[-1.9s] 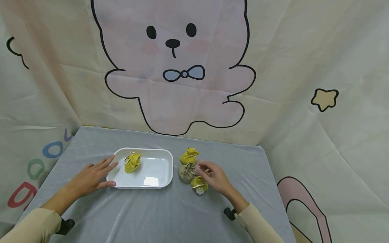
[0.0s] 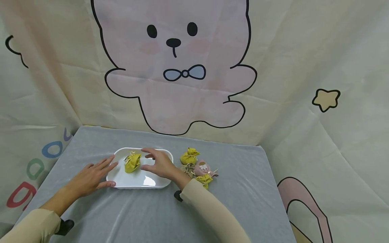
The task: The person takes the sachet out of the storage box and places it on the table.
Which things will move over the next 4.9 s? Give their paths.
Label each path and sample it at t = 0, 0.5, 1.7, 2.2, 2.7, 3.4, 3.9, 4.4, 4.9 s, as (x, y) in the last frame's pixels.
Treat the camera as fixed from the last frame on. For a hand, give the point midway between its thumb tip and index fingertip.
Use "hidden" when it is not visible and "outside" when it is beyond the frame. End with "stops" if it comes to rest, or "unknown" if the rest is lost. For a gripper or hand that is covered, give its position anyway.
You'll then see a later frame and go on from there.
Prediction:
yellow cloth sachet: (132, 162) (132, 162) (131, 162) (132, 163) (132, 163) (137, 162) (149, 158) (163, 151) (179, 149)
right hand: (142, 159) (138, 159) (133, 160) (132, 160) (134, 159) (138, 155) (150, 150) (165, 144) (185, 142)

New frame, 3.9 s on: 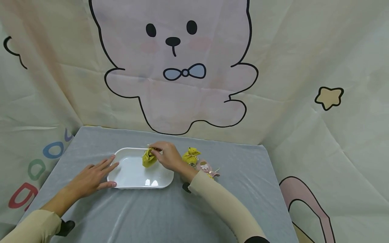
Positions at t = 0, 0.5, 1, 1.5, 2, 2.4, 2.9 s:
yellow cloth sachet: (150, 158) (163, 152) (180, 150) (199, 150) (209, 152) (214, 154) (215, 158)
right hand: (151, 150) (166, 144) (185, 142) (205, 145) (217, 146) (221, 148) (223, 152)

